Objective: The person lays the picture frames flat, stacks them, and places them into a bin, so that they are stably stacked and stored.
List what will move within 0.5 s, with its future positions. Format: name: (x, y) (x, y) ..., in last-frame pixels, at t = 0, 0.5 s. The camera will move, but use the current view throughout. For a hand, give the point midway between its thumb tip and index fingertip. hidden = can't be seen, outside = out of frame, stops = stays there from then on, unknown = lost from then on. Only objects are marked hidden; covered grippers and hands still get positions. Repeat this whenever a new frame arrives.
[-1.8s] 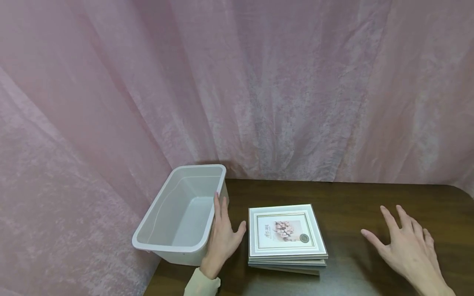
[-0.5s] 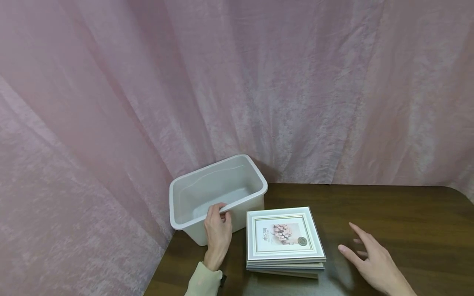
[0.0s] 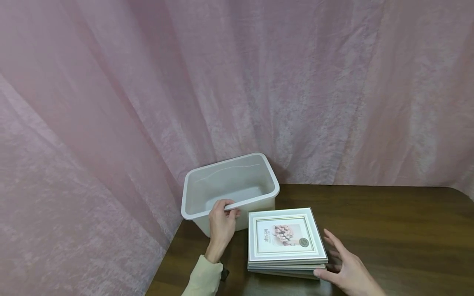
white plastic bin: (230, 193) (242, 188)
left hand: (234, 205) (244, 202)

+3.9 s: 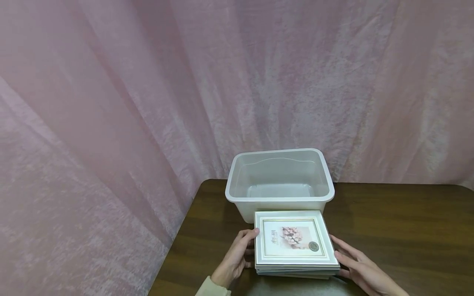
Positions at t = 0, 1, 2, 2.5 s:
stack of white picture frames: (294, 243) (295, 249) (296, 259) (297, 258)
left hand: (255, 229) (256, 236) (251, 244) (245, 250)
right hand: (330, 242) (326, 239) (333, 254) (339, 251)

